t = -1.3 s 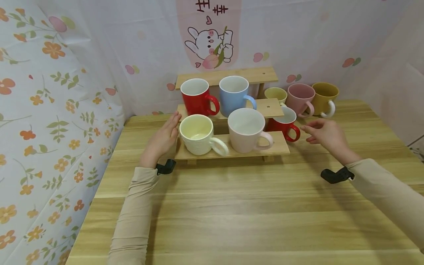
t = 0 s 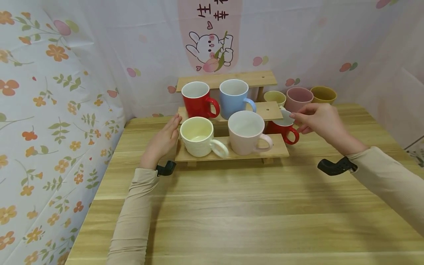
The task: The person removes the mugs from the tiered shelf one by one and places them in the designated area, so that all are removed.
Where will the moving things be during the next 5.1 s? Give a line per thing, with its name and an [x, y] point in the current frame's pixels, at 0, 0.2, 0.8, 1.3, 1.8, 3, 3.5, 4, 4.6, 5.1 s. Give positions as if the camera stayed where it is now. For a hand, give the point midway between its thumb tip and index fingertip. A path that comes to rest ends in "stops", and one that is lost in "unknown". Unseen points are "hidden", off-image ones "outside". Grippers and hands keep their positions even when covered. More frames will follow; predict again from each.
light blue mug: [234, 99] [234, 99] [234, 99] [234, 99] [234, 98] [245, 97] [258, 94] [278, 94] [300, 96] [316, 101]
right hand: [295, 116] [288, 115] [268, 108] [258, 107] [251, 107] [261, 106] [276, 104] [297, 103] [319, 106] [335, 110]

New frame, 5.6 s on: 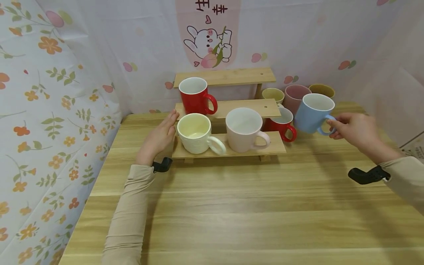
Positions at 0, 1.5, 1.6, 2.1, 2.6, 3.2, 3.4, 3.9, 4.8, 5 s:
light blue mug: [314, 113] [300, 121] [300, 122] [300, 122] [290, 126] stops
right hand: [331, 122] [315, 134] [314, 134] [313, 135] [318, 136] [312, 131] [308, 127] [293, 123] [260, 101] [255, 99]

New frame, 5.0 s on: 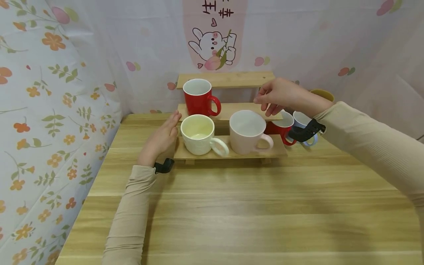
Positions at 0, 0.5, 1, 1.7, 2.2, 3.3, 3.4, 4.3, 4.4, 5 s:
red mug with white interior: [198, 97] [198, 97] [198, 97] [198, 97] [198, 97] [229, 92] [234, 92] [281, 94] [286, 94] [318, 99]
right hand: [259, 102] [243, 101] [229, 97] [214, 104] [214, 102] [247, 97] [251, 97] [298, 98] [305, 98] [336, 108]

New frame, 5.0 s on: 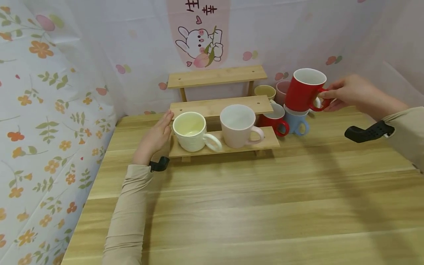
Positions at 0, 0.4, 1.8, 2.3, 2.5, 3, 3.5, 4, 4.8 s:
red mug with white interior: [305, 90] [324, 98] [320, 118] [318, 115] [318, 114] [317, 112] stops
right hand: [322, 98] [342, 105] [332, 127] [328, 124] [327, 123] [327, 120] [329, 120] [326, 117] [303, 122]

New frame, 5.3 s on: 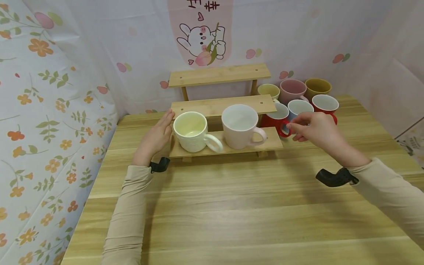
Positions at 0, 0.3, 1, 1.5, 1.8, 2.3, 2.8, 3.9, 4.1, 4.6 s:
large pale pink mug: [239, 127] [239, 127] [240, 126] [240, 126] [246, 125] [268, 123] [293, 126] [300, 145] [299, 145] [297, 142]
right hand: [292, 127] [277, 128] [258, 134] [260, 136] [266, 136] [287, 134] [315, 139] [319, 157] [316, 157] [313, 154]

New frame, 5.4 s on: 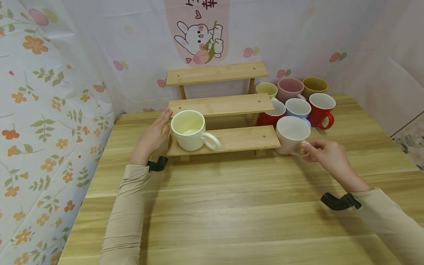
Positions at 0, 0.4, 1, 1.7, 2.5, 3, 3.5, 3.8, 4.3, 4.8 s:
right hand: [305, 146] [304, 144] [304, 144] [310, 140] [275, 147] [250, 145] [229, 141] [218, 141] [211, 144] [213, 145]

